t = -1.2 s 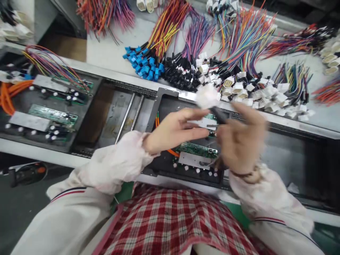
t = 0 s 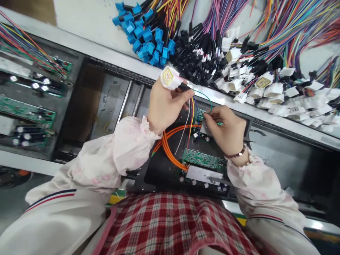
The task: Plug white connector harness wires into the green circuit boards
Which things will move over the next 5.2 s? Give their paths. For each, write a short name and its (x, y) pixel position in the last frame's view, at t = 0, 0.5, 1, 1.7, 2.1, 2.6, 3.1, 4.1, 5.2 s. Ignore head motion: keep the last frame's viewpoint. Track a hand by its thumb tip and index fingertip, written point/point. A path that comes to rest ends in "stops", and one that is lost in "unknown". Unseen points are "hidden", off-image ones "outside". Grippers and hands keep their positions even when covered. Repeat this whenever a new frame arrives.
wire harness with single white connector: (180, 85) (181, 90) (183, 90) (183, 92) (185, 92) (188, 92) (189, 92) (185, 94) (183, 95)
left hand: (203, 89)/(183, 87) (207, 90)/(184, 89) (208, 90)/(187, 88) (210, 89)/(186, 89) (204, 90)/(185, 91) (202, 90)/(186, 90) (198, 93)/(186, 91) (197, 91)/(185, 90) (211, 89)/(185, 89)
right hand: (207, 117)/(207, 118) (206, 116)/(206, 117) (205, 113)/(207, 114) (203, 111)/(205, 113) (202, 112)/(203, 113) (201, 111)/(204, 111) (202, 110)/(204, 111) (203, 115)/(204, 116) (204, 116)/(204, 117)

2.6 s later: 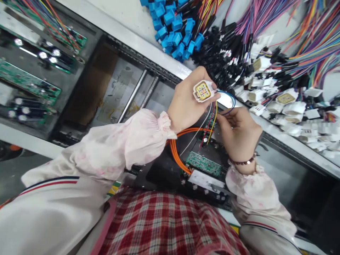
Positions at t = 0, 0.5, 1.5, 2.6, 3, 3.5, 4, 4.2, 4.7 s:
left hand: (228, 95)/(210, 92) (221, 97)/(210, 92) (221, 95)/(211, 92) (245, 96)/(211, 90) (237, 91)/(210, 90) (227, 99)/(213, 96) (228, 99)/(214, 97) (224, 98)/(213, 97) (218, 96)/(221, 96)
right hand: (218, 116)/(220, 117) (218, 115)/(221, 116) (219, 120)/(220, 122) (220, 121)/(220, 123) (217, 128)/(217, 127) (223, 119)/(221, 118) (224, 118)/(222, 117) (223, 118)/(221, 117) (233, 129)/(232, 131)

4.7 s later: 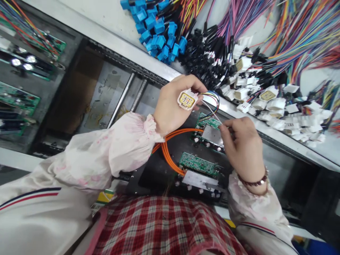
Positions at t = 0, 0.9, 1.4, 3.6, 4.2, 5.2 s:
wire harness with single white connector: (195, 100) (200, 105) (201, 105) (220, 110) hidden hidden
multicolored harness with several white connectors: hidden hidden hidden hidden (199, 102) (182, 86)
left hand: (204, 97)/(207, 97) (191, 110)/(184, 114) (189, 110)/(183, 114) unknown

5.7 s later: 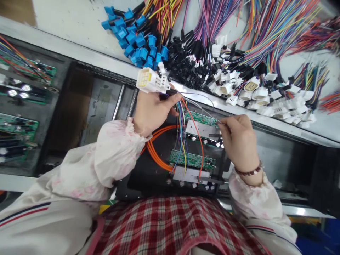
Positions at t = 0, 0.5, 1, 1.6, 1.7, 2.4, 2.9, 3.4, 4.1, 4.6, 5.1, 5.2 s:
left hand: (184, 95)/(177, 94) (186, 93)/(174, 89) (188, 94)/(175, 91) (187, 91)/(177, 87) (185, 91)/(175, 87) (184, 93)/(170, 89) (186, 94)/(171, 86) (185, 92)/(177, 91) (187, 93)/(175, 92) (185, 94)/(170, 90) (182, 93)/(167, 89) (182, 93)/(166, 89)
right hand: (218, 123)/(214, 123) (210, 117)/(211, 117) (210, 115)/(210, 116) (239, 133)/(239, 130) (234, 128)/(236, 127) (219, 127)/(223, 128) (214, 116)/(212, 115) (214, 116)/(213, 117) (213, 116)/(212, 116) (200, 112)/(198, 111) (194, 109)/(191, 110) (193, 110)/(191, 110)

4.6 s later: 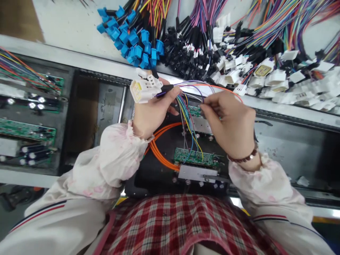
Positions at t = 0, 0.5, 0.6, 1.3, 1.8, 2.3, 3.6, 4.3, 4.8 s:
right hand: (201, 108)/(199, 108) (195, 106)/(192, 107) (194, 106)/(192, 107) (202, 108)/(199, 107) (200, 108)/(199, 108) (201, 108)/(199, 108) (225, 116)/(225, 116) (212, 127)/(213, 129) (227, 116)/(229, 118)

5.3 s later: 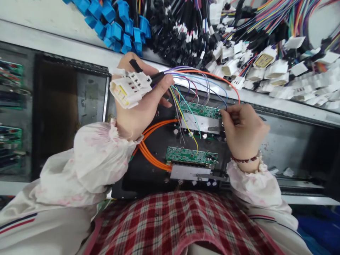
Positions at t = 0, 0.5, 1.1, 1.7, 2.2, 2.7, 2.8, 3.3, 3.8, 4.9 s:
multicolored harness with several white connectors: (156, 79) (159, 82) (170, 81) (168, 81) (164, 80) (168, 81) (160, 82) (165, 85) (162, 80) (161, 80)
left hand: (182, 80)/(155, 78) (178, 86)/(156, 78) (175, 88)/(157, 82) (170, 87)/(156, 82) (174, 86)/(153, 85) unknown
right hand: (224, 113)/(225, 114) (220, 114)/(225, 114) (205, 103)/(206, 105) (206, 104)/(206, 106) (198, 120)/(200, 119) (194, 110)/(193, 110) (194, 110)/(193, 110) (195, 114)/(195, 113) (233, 111)/(234, 111) (227, 113)/(230, 113)

